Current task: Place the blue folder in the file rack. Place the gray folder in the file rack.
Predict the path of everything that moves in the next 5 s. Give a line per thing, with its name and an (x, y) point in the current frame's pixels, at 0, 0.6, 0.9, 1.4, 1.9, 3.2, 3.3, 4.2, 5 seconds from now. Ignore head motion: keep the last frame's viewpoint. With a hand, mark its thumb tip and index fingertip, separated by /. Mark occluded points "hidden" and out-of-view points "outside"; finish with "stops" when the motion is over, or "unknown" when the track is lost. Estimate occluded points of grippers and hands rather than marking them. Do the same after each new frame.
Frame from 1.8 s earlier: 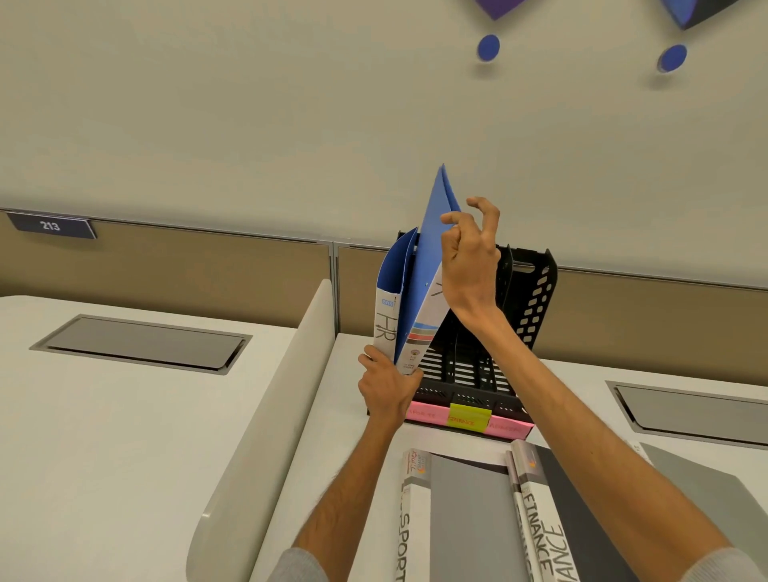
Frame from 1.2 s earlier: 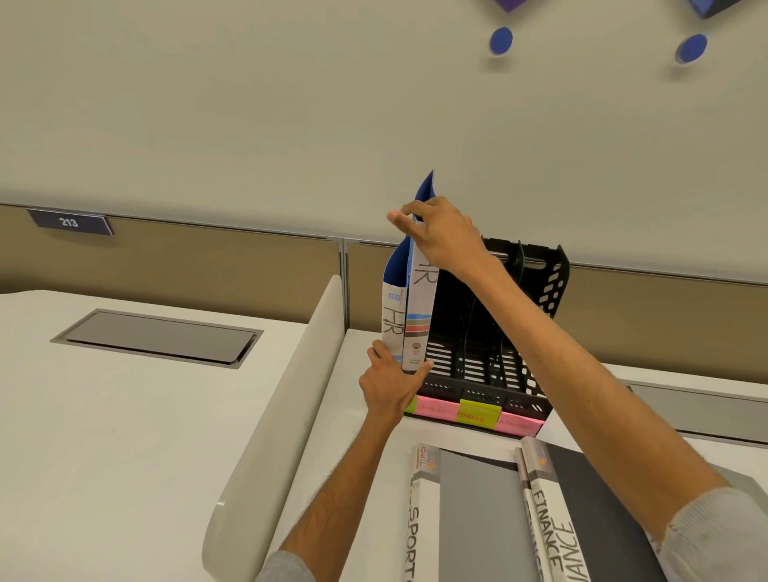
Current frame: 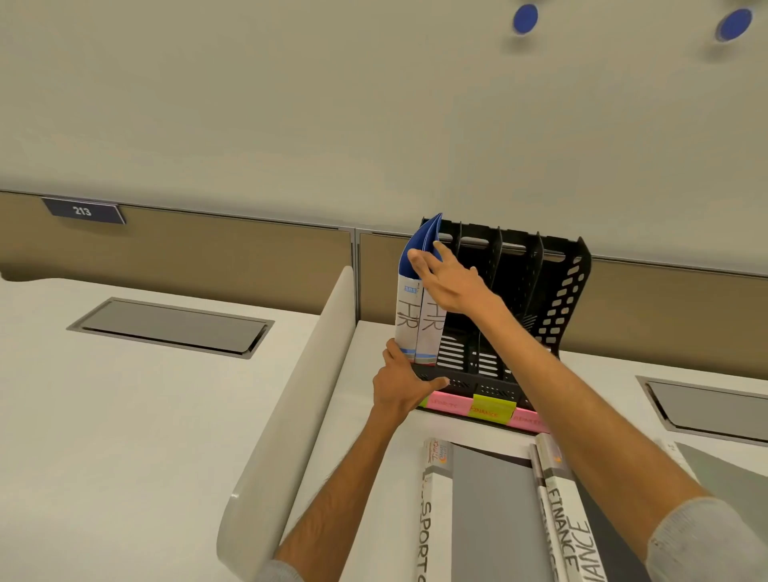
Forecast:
gray SPORTS folder: (482, 522) (482, 522) (482, 522) (475, 521) (472, 495) (477, 267) (473, 274) (454, 283) (456, 280)
left hand: (447, 376)/(399, 343) (417, 421)/(396, 402) (424, 481)/(406, 485) (458, 577)/(423, 546) (483, 517)/(467, 484) (497, 407)/(470, 355) (481, 397)/(460, 351) (436, 368)/(429, 389) (443, 370)/(444, 382)
right hand: (412, 255)/(416, 249) (461, 316)/(475, 301) (468, 438)/(479, 431) (470, 511)/(476, 500) (492, 439)/(492, 437) (549, 162)/(528, 179) (532, 172)/(514, 179) (475, 195)/(466, 195) (477, 218)/(470, 205)

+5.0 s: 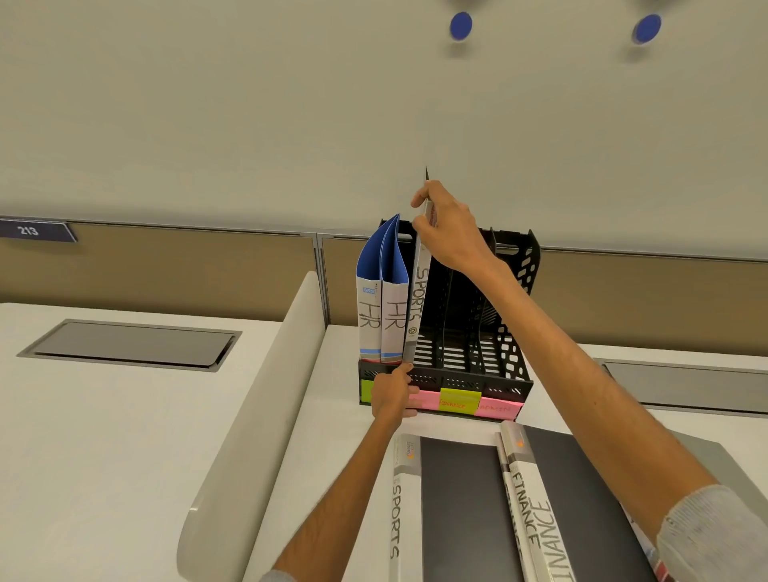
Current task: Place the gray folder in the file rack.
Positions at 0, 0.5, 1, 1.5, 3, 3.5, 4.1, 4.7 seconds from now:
gray SPORTS folder: (420, 278) (423, 275) (422, 278) (424, 282) (420, 306) stops
black SPORTS folder: (456, 514) (456, 514) (456, 514) (456, 514) (456, 514) (456, 514) (457, 533) (441, 450)
left hand: (408, 367)/(411, 378) (412, 364)/(413, 377) (416, 363)/(414, 375) (403, 361)/(409, 383) (386, 469)/(365, 463) (437, 568)/(386, 548) outside/(393, 547) (471, 484)/(444, 435)
right hand: (423, 217)/(417, 205) (431, 227)/(432, 214) (429, 223)/(423, 215) (433, 230)/(424, 224) (433, 361)/(434, 365) (457, 517)/(459, 515) (461, 565)/(455, 518) (469, 363)/(481, 344)

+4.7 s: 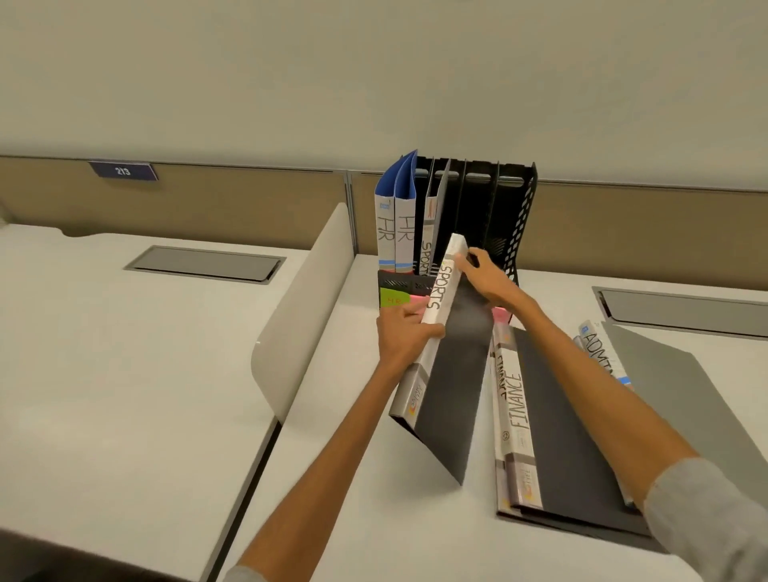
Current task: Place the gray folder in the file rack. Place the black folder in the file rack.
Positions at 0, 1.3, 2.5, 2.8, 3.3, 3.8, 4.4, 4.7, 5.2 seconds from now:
black SPORTS folder: (446, 354) (457, 213) (451, 203) (446, 196) (442, 201) (430, 219) stops
left hand: (446, 328)/(431, 301) (490, 256)/(468, 221) (435, 272)/(429, 268) (436, 268)/(423, 276) (438, 270)/(424, 273) (444, 292)/(426, 290) (467, 325)/(450, 322) (494, 352)/(477, 348) (520, 392)/(495, 386)
right hand: (457, 256)/(472, 248) (500, 96)/(498, 84) (468, 122)/(474, 97) (453, 124)/(460, 98) (444, 138)/(447, 119) (429, 191)/(423, 170) (492, 276)/(490, 254) (524, 329)/(528, 307) (550, 389)/(558, 376)

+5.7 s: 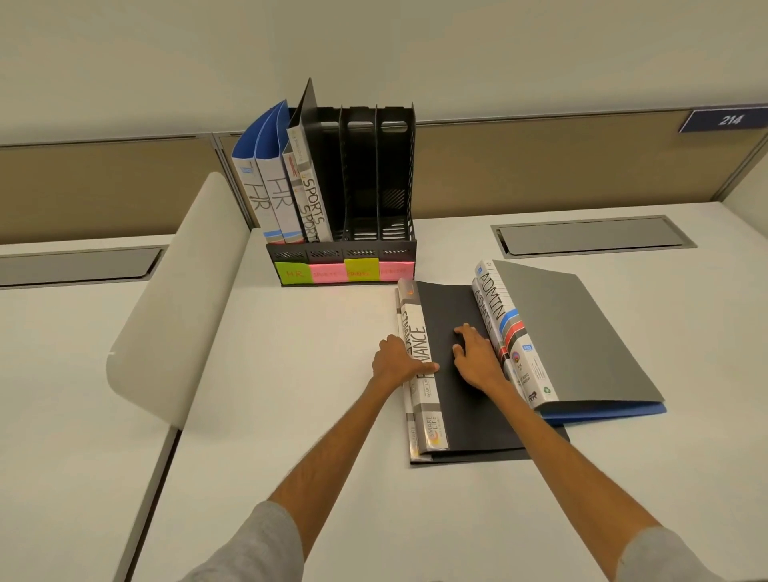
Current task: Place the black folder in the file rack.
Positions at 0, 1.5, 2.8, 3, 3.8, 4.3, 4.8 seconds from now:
black FINANCE folder: (460, 372) (444, 295) (372, 126) (371, 110) (361, 151) (349, 146) (353, 149)
left hand: (439, 365)/(403, 346) (437, 278)/(417, 245) (366, 221)/(343, 200) (371, 224)/(353, 200) (355, 243)/(348, 232) (343, 230)/(338, 237) (352, 232)/(341, 237)
right hand: (456, 347)/(458, 330) (451, 240)/(456, 239) outside outside (339, 27)/(345, 14) (318, 39)/(320, 15) (335, 68)/(341, 56)

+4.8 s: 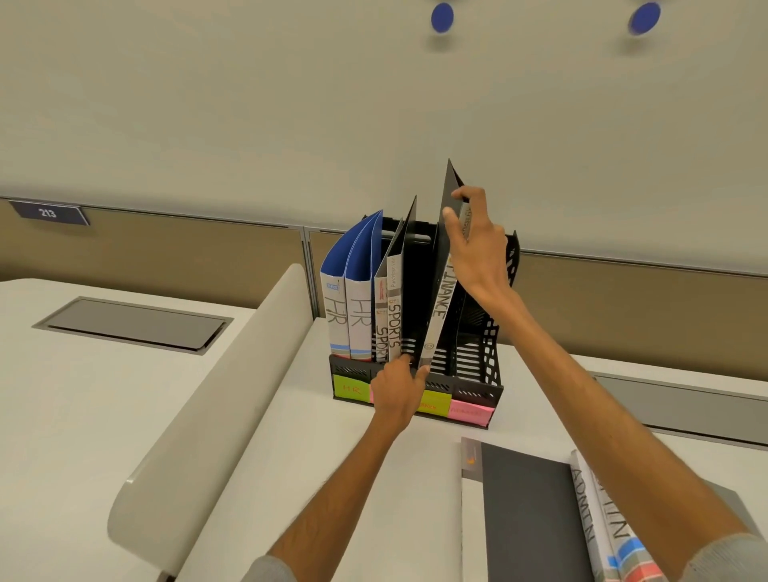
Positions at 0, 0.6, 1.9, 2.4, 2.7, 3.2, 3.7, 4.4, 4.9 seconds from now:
black FINANCE folder: (445, 274) (428, 302) (434, 297) stops
black FINANCE folder: (526, 518) (526, 518) (526, 518) (517, 551) (516, 549) (522, 536) (505, 445) (478, 327) (474, 278)
left hand: (426, 363)/(411, 364) (431, 373)/(411, 359) (462, 560)/(450, 564) outside/(458, 558) outside outside/(480, 563) (518, 535)/(487, 504) (509, 468)/(478, 452) (486, 378)/(458, 346)
right hand: (453, 208)/(461, 196) (428, 260)/(432, 238) (464, 519)/(509, 497) (459, 532)/(502, 496) (461, 525)/(498, 481) (484, 502)/(518, 464) (499, 371)/(533, 336) (494, 239)/(532, 174) (512, 207)/(548, 157)

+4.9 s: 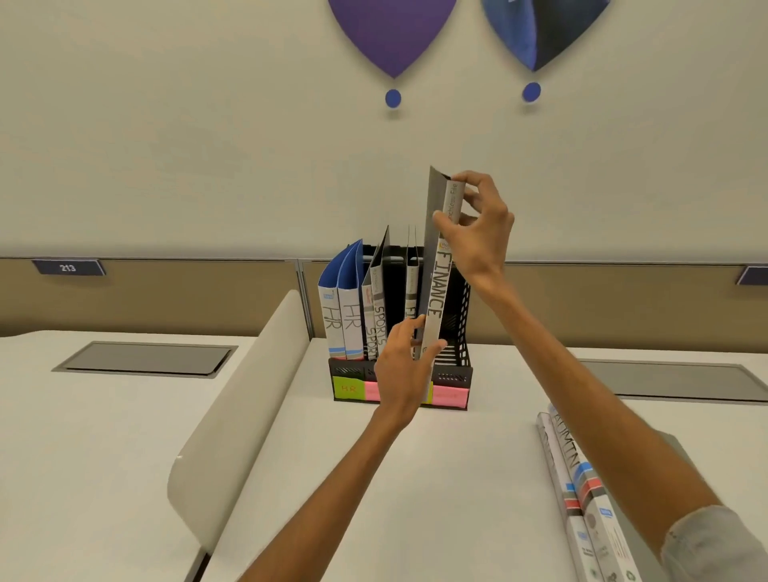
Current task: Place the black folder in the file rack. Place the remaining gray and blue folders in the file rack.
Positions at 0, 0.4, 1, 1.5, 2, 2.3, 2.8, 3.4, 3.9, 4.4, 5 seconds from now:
black FINANCE folder: (438, 282) (428, 279) (424, 272) (426, 290) (419, 293) (412, 300) (423, 301) stops
gray ADMIN folder: (630, 510) (630, 510) (630, 510) (630, 510) (630, 510) (630, 510) (630, 510) (630, 510) (630, 510) (751, 509) outside
left hand: (445, 340)/(424, 320) (427, 335)/(408, 335) (420, 352)/(394, 352) (411, 349)/(396, 352) (422, 353)/(396, 351) (420, 357)/(397, 353) (420, 377)/(401, 360) (476, 437)/(461, 416) (575, 481)/(540, 455) (624, 484)/(583, 470) (629, 492)/(587, 474)
right hand: (440, 216)/(457, 184) (421, 238)/(441, 215) (415, 223)/(435, 199) (417, 249)/(431, 233) (409, 252)/(421, 242) (408, 267)/(409, 264) (426, 311)/(429, 281) (517, 402)/(516, 400) (613, 466)/(626, 461) (637, 464)/(650, 465) (627, 464)/(636, 463)

